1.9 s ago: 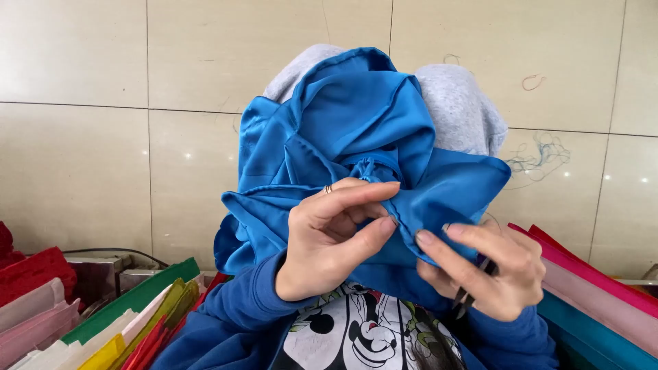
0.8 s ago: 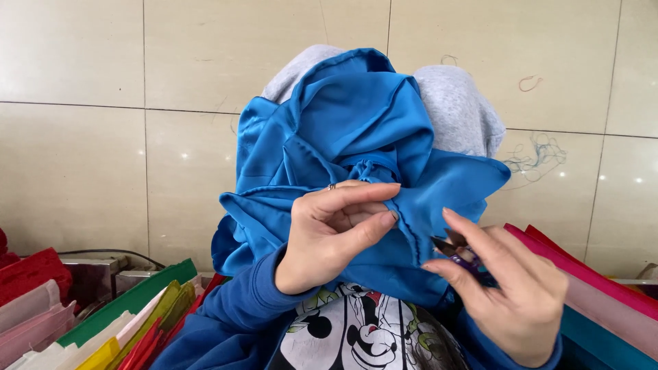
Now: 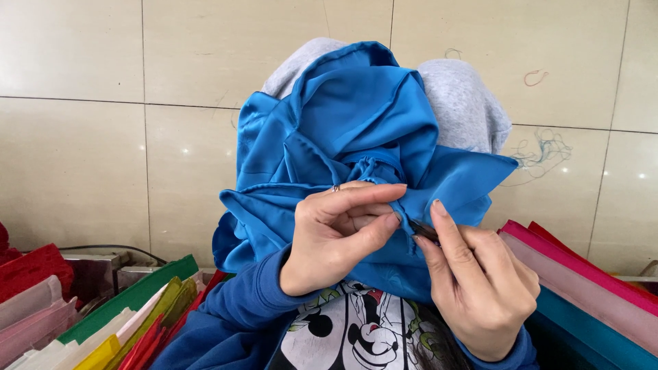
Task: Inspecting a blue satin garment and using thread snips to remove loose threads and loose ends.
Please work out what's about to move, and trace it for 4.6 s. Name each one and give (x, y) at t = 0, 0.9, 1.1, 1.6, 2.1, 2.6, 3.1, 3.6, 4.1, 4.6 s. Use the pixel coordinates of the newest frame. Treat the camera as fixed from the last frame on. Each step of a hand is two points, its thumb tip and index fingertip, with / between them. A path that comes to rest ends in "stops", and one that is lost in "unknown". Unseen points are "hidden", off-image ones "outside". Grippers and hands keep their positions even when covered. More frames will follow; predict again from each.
blue satin garment: (350, 160) (351, 160) (351, 160) (352, 159) (352, 159) (347, 158) (353, 168) (363, 170) (366, 180) (366, 179)
purple thread snips: (432, 234) (438, 237) (438, 237) (427, 238) (436, 242) (482, 287) (645, 244) (445, 244) (522, 213) (465, 255)
left hand: (394, 226)/(399, 190) (394, 226)/(398, 190) (395, 229)/(399, 191) (400, 234)/(406, 192) (394, 229)/(399, 183) (392, 223)/(399, 166) (374, 221)/(370, 208) (385, 255)/(349, 227) (317, 163)/(295, 197) (269, 143)/(258, 183)
right hand: (425, 233)/(436, 208) (431, 233)/(447, 211) (431, 233)/(448, 212) (426, 236)/(435, 209) (431, 241)/(446, 216) (398, 274)/(456, 241) (631, 206)/(621, 215) (405, 234)/(398, 191) (478, 210)/(469, 199) (413, 229)/(439, 207)

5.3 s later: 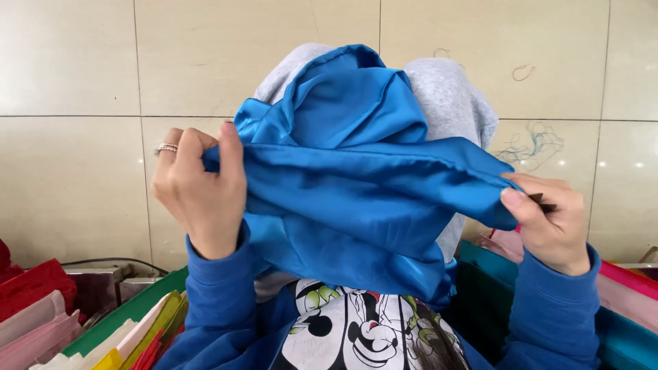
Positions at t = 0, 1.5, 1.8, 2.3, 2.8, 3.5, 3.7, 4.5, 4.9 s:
purple thread snips: (539, 203) (581, 185) (581, 182) (612, 160) hidden hidden hidden hidden hidden
left hand: (224, 124)/(217, 154) (377, 185)/(365, 190) (353, 160)/(331, 186) (312, 165)/(294, 186) (260, 143)/(237, 198) (246, 150)/(240, 200) (223, 132)/(224, 177) (201, 114)/(213, 158) (176, 110)/(196, 158)
right hand: (507, 196)/(501, 177) (524, 172)/(526, 172) (525, 172)/(527, 170) (573, 142)/(571, 146) (502, 154)/(502, 155) (420, 197)/(408, 191) (471, 178)/(462, 178) (501, 156)/(498, 150) (519, 147)/(519, 143)

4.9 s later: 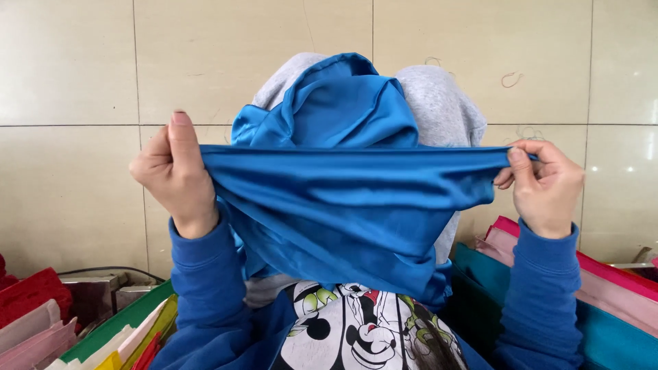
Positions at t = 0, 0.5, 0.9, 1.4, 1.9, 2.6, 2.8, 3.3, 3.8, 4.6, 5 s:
blue satin garment: (341, 185) (339, 181) (346, 186) (347, 186) (334, 195) (343, 196) (343, 195) (348, 201) (358, 188) (343, 193) (329, 197)
left hand: (177, 114)/(195, 162) (326, 174)/(302, 200) (323, 216)/(307, 211) (318, 178)/(328, 158) (324, 213)/(339, 118) (279, 187)/(295, 104) (276, 189)/(294, 108) (301, 200)/(331, 130) (331, 148)/(325, 93) (309, 170)/(299, 205) (235, 142)/(249, 150)
right hand: (511, 152)/(511, 147) (417, 202)/(441, 137) (572, 153)/(574, 136) (474, 194)/(474, 186) (333, 179)/(336, 178) (510, 170)/(495, 171) (530, 171)/(526, 165) (376, 188)/(369, 191) (488, 199)/(481, 197) (494, 210)/(482, 207) (507, 173)/(504, 147)

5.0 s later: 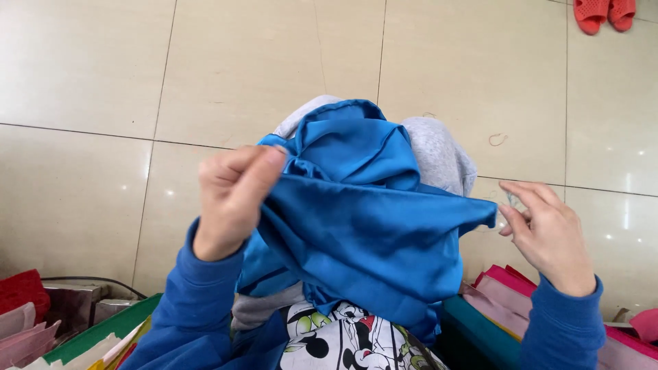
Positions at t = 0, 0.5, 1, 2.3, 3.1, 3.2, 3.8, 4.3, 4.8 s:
blue satin garment: (355, 216) (359, 215) (354, 211) (341, 211) (342, 202) (342, 202) (343, 202) (331, 202) (328, 203)
left hand: (277, 160)/(287, 168) (330, 195)/(287, 229) (245, 136)/(249, 170) (205, 109)/(204, 144) (457, 252)/(430, 268) (448, 250)/(424, 269) (431, 239)/(411, 259) (407, 218)/(381, 241) (406, 219)/(387, 240)
right hand: (504, 211)/(502, 188) (443, 236)/(432, 236) (482, 210)/(475, 205) (513, 212)/(507, 207) (462, 272)/(461, 265) (456, 273)/(455, 261) (458, 259)/(452, 245) (468, 258)/(466, 245) (471, 247)/(470, 243)

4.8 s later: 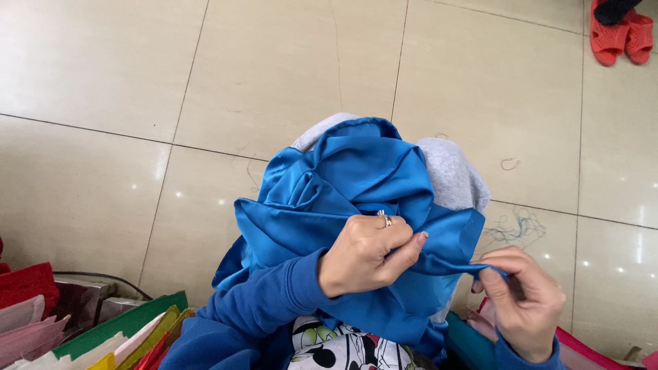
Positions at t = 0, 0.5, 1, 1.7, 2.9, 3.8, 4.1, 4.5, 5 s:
blue satin garment: (344, 216) (347, 216) (342, 220) (377, 229) (381, 239) (379, 253) (368, 243) (365, 224) (384, 241)
left hand: (423, 238)/(403, 256) (451, 263)/(427, 276) (455, 239)/(420, 252) (380, 236)/(349, 231) (367, 214)/(364, 210) (393, 244)/(377, 241) (336, 200)/(323, 211) (475, 298)/(468, 262) (312, 156)/(290, 181)
right hand: (481, 271)/(481, 267) (459, 273)/(461, 261) (523, 258)/(520, 248) (522, 242)/(524, 228) (455, 245)/(457, 239) (426, 246)/(417, 246) (506, 248)/(493, 250) (452, 285)/(452, 276) (493, 267)/(489, 265)

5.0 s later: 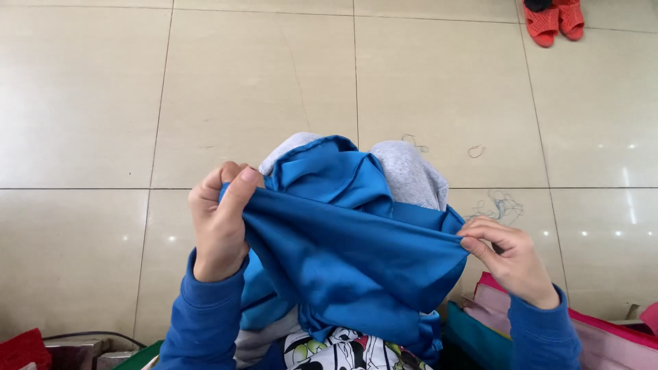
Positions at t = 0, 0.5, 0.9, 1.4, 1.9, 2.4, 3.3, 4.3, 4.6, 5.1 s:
blue satin garment: (344, 242) (340, 241) (343, 240) (314, 229) (335, 236) (345, 234) (341, 239) (350, 229) (333, 237) (329, 226)
left hand: (252, 175)/(233, 203) (262, 168)/(226, 206) (250, 146)/(237, 185) (397, 245)/(369, 263) (341, 214)/(322, 247) (334, 208)/(320, 242) (257, 170)/(259, 211) (394, 292)/(398, 285) (324, 255)/(331, 241) (252, 220)/(248, 219)
right hand: (460, 245)/(456, 243) (486, 226)/(484, 223) (468, 244)/(465, 241) (435, 268)/(425, 260) (450, 241)/(450, 235) (451, 242)/(451, 238) (464, 247)/(471, 245) (387, 290)/(377, 246) (432, 250)/(440, 223) (379, 277)/(371, 260)

